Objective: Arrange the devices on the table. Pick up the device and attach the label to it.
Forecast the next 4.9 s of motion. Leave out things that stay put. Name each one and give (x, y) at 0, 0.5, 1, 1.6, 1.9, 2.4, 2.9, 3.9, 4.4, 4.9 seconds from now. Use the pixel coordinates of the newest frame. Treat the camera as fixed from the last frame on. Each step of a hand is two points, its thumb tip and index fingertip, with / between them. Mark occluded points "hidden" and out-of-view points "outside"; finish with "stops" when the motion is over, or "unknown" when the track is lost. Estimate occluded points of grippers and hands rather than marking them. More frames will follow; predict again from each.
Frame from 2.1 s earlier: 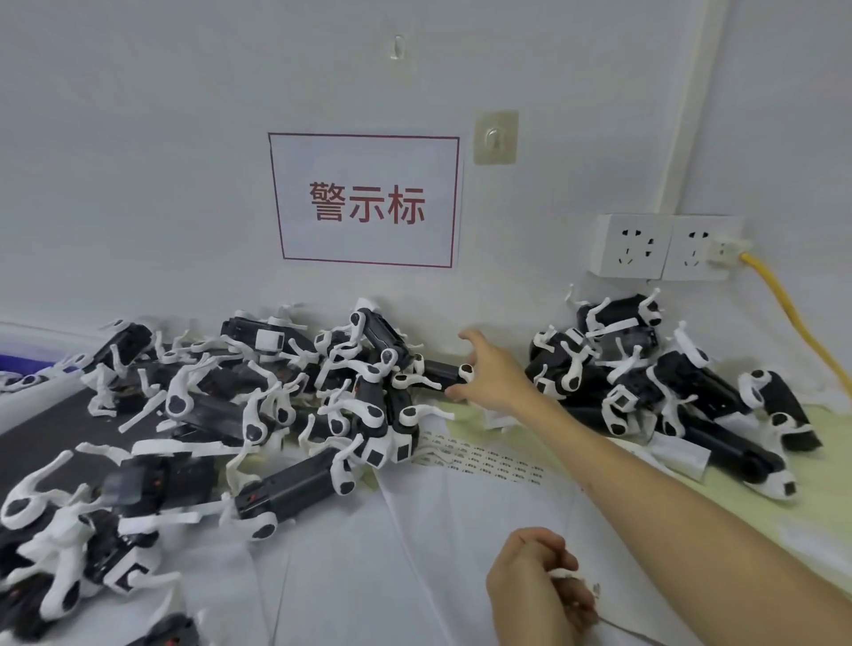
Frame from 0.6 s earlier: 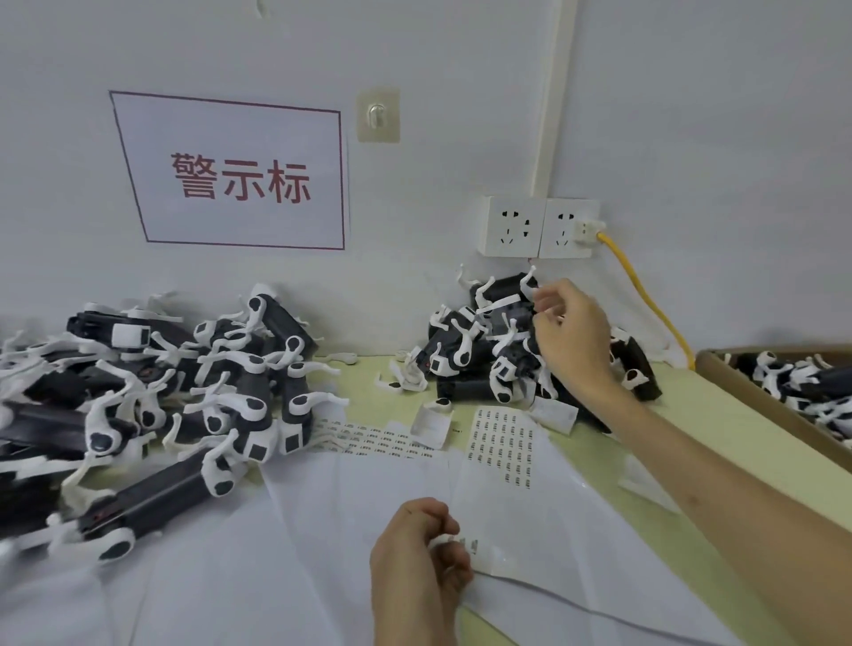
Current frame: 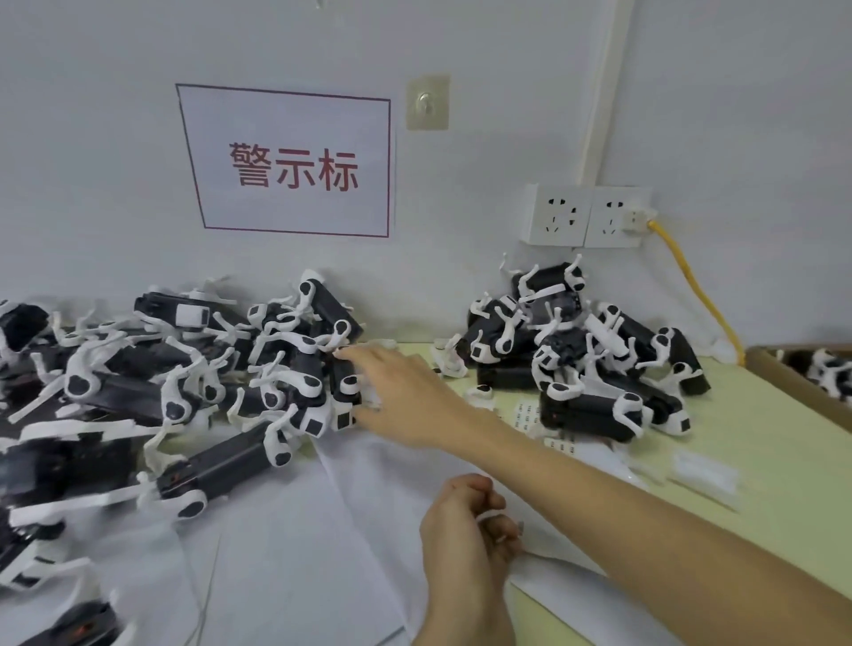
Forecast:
black and white robot dog toy: (592, 412) (584, 405) (622, 271) (655, 324) stops
black and white robot dog toy: (345, 386) (345, 386) (345, 386) (345, 386) (342, 387) (423, 329) (507, 409) (557, 478) (553, 488) (559, 492)
small white label sticker: hidden hidden hidden hidden hidden hidden hidden (604, 483) (582, 470) (580, 469)
left hand: (480, 502)/(496, 491) (492, 504)/(505, 494) (492, 512)/(508, 506) (492, 517)/(517, 505) (478, 511)/(496, 497) (480, 481)/(486, 472) (480, 405)/(517, 414) (543, 433)/(572, 461) (558, 465)/(576, 464) (565, 470)/(580, 477)
right hand: (359, 406)/(339, 350) (578, 418)/(574, 354) (618, 280)/(651, 251) (473, 306)/(471, 257) (349, 413)/(323, 354) (439, 332)/(458, 300) (542, 498)/(560, 425) (612, 481)/(588, 476) (584, 466)/(562, 471) (584, 466)/(568, 467)

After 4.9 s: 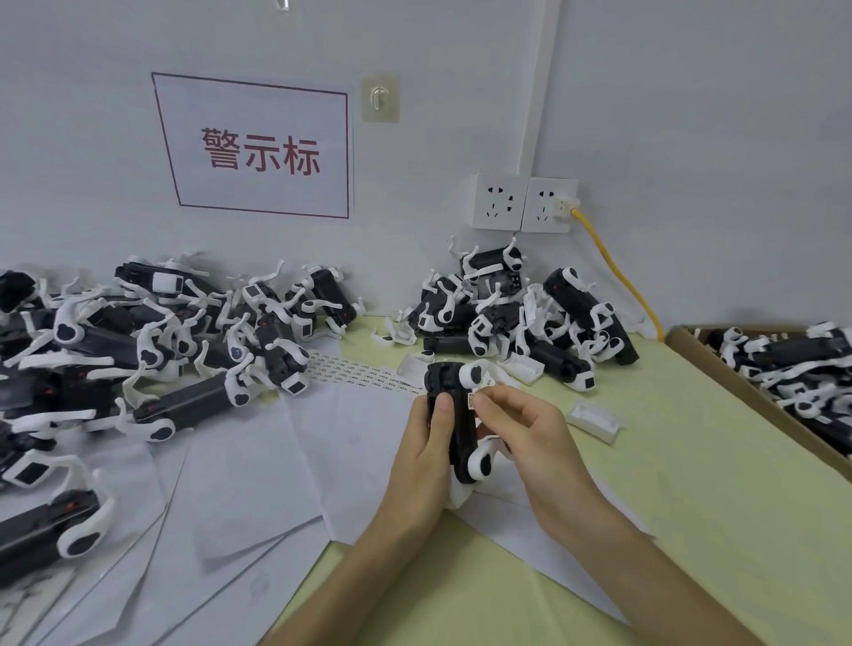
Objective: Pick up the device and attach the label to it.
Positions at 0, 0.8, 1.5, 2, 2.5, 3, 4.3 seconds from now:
black and white robot dog toy: (457, 420) (454, 420) (455, 419) (455, 411) (469, 426) (468, 429) (493, 436)
small white label sticker: (471, 400) (470, 399) (473, 400) (468, 391) hidden hidden (515, 416)
left hand: (447, 393)/(470, 406) (451, 396)/(466, 409) (455, 398)/(467, 402) (441, 389)/(471, 392) (461, 398)/(482, 419) (457, 395)/(477, 414) (424, 393)/(489, 439)
right hand: (473, 397)/(463, 399) (474, 396)/(468, 398) (474, 399)/(474, 408) (471, 392)/(472, 407) (479, 393)/(466, 400) (474, 404)/(466, 417) (534, 416)/(518, 407)

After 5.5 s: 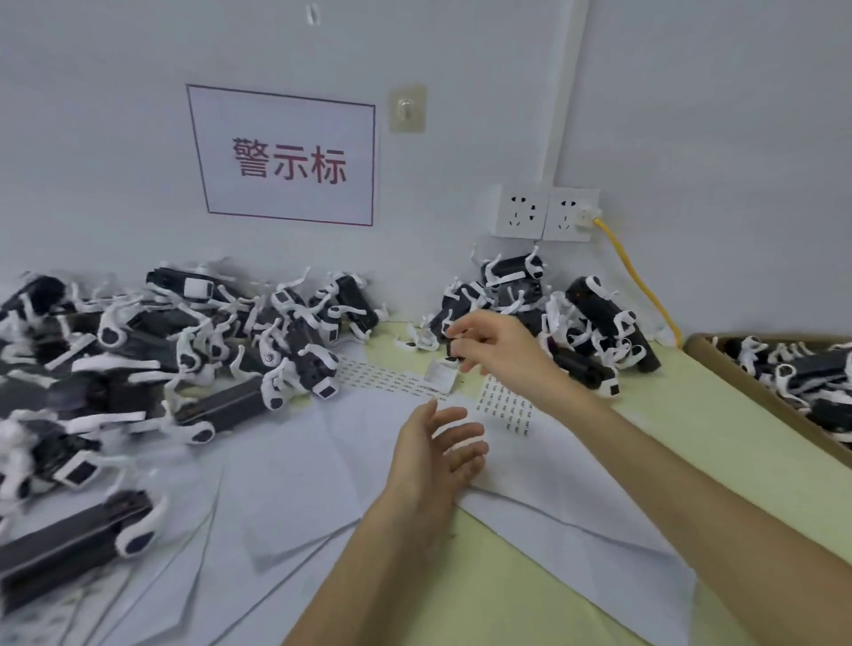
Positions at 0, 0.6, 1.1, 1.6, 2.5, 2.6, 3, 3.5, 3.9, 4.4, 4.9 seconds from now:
black and white robot dog toy: (310, 357) (311, 345) (431, 319) (430, 371) (431, 399) (438, 399) (443, 401) (445, 402) (434, 392) (433, 393) (420, 390)
white label sheet: (522, 453) (522, 453) (522, 453) (522, 453) (522, 439) (522, 440) (514, 439) (512, 448) (508, 465) (502, 466) (528, 446)
right hand: (453, 341)/(447, 338) (323, 367)/(333, 359) (420, 332)/(428, 305) (492, 379)/(484, 344) (486, 437)/(485, 439) (484, 443)/(486, 440) (485, 439)/(488, 432) (488, 438)/(483, 428) (493, 427)/(491, 414) (494, 423)/(490, 415) (501, 427)/(479, 426)

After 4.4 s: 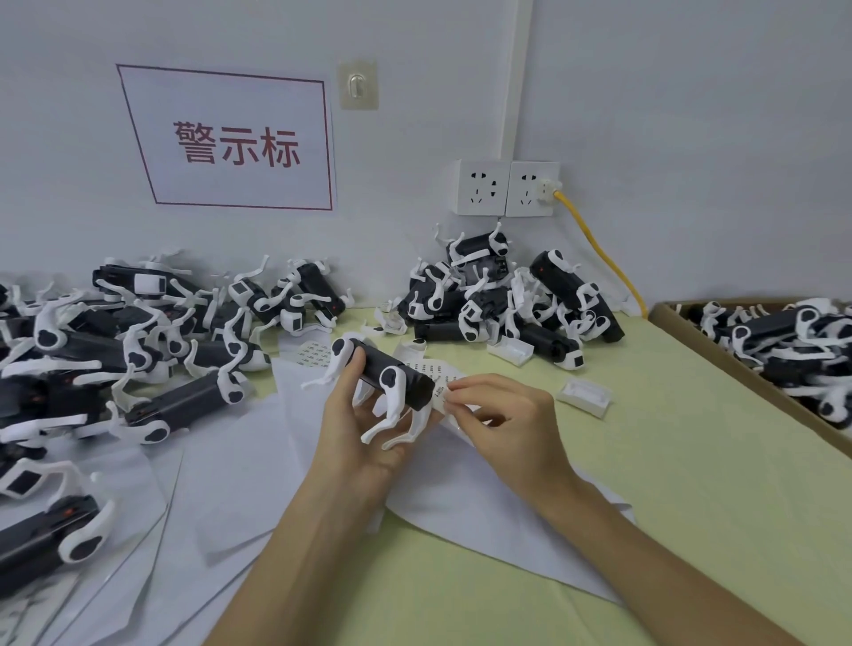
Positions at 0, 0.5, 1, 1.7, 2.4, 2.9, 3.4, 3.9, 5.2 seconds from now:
black and white robot dog toy: (386, 374) (375, 373) (358, 350) (358, 350) (400, 363) (392, 357) (413, 351) (468, 382) (443, 388)
white label sheet: (455, 442) (471, 420) (505, 456) stops
small white label sticker: (443, 392) (435, 396) (435, 368) (467, 376) (446, 383) hidden hidden hidden (460, 377)
left hand: (375, 345)/(405, 375) (363, 343)/(390, 369) (332, 319)/(390, 336) (339, 330)/(392, 326) (385, 343)/(432, 356) (389, 341)/(427, 358) (402, 338)/(430, 341) (400, 344)/(398, 329) (468, 399)/(449, 378)
right hand: (455, 401)/(449, 393) (458, 404)/(435, 404) (478, 373)/(435, 362) (481, 374)/(466, 380) (457, 394)/(454, 388) (460, 374)/(465, 328) (442, 392)/(459, 329) (490, 363)/(514, 307) (461, 374)/(460, 380)

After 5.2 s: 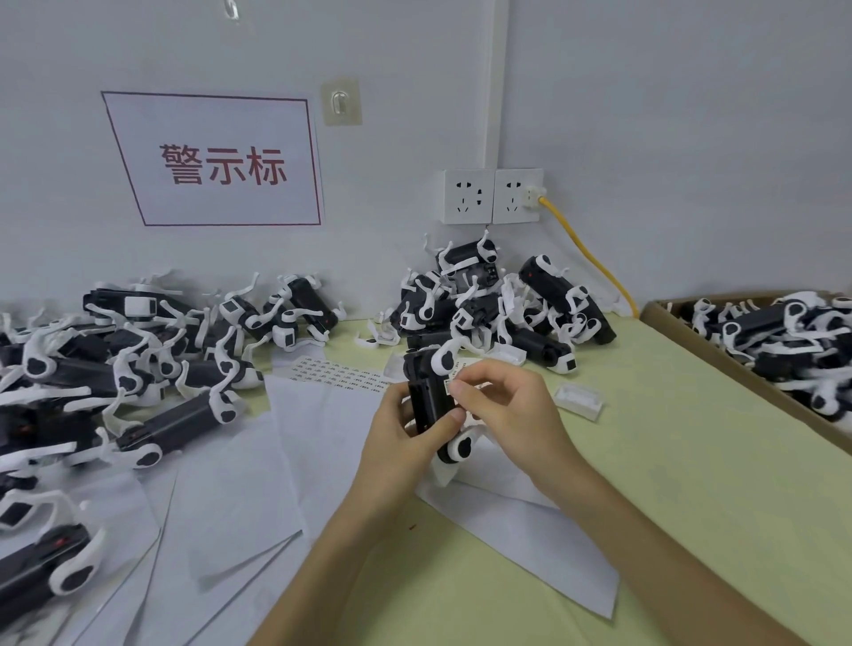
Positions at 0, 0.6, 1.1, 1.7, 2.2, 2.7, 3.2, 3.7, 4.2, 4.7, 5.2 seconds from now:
black and white robot dog toy: (434, 400) (434, 406) (434, 407) (434, 407) (434, 408) (434, 409) (436, 404) (446, 415) stops
small white label sticker: (450, 388) (446, 393) (446, 393) (448, 391) (448, 391) (449, 391) (450, 391) (452, 398) (454, 405) (451, 404) (446, 398)
left hand: (459, 410)/(440, 389) (468, 415)/(440, 398) (469, 418)/(437, 397) (471, 418)/(437, 398) (472, 418)/(435, 397) (469, 418)/(437, 400) (464, 418)/(448, 395) (468, 444)/(463, 405) (477, 449)/(461, 416) (473, 446)/(454, 422) (473, 441)/(464, 420)
right hand: (451, 385)/(450, 391) (447, 391)/(449, 395) (448, 389)/(450, 397) (450, 388)/(452, 396) (452, 388)/(452, 396) (451, 388)/(455, 398) (459, 378)/(462, 404) (448, 399)/(455, 413) (450, 401)/(470, 423) (448, 400)/(469, 423) (457, 416)/(480, 421)

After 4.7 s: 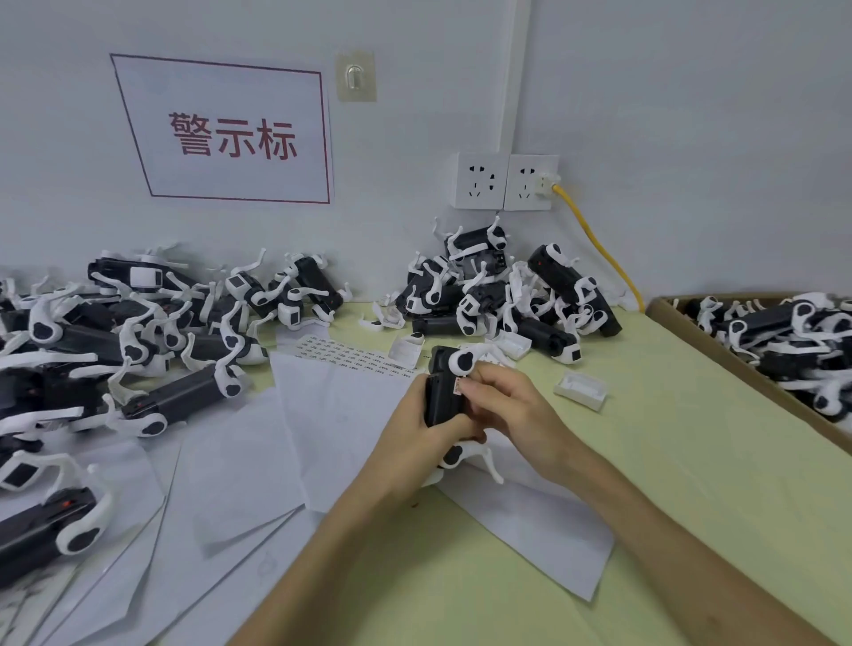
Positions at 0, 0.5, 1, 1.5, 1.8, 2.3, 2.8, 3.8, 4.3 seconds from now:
black and white robot dog toy: (446, 396) (447, 396) (472, 427) (467, 404) (808, 135) hidden hidden hidden hidden
black and white robot dog toy: (178, 396) (178, 396) (178, 396) (178, 396) (178, 396) (178, 396) (178, 396) (395, 346) (437, 361)
small white label sticker: (458, 386) (454, 380) (488, 408) (488, 382) hidden hidden hidden hidden hidden
left hand: (479, 429)/(460, 405) (480, 423)/(469, 403) (485, 376)/(501, 423) (415, 361)/(457, 404) (417, 370)/(445, 397) (418, 372)/(438, 393) (286, 340)/(258, 308) (356, 308)/(360, 311) (386, 352)/(392, 369)
right hand: (455, 382)/(475, 406) (464, 399)/(486, 404) (493, 355)/(466, 374) (507, 364)/(492, 384) (765, 265)/(671, 244) (522, 360)/(510, 363) (473, 409)/(465, 418) (454, 380)/(448, 363) (456, 385)/(452, 349)

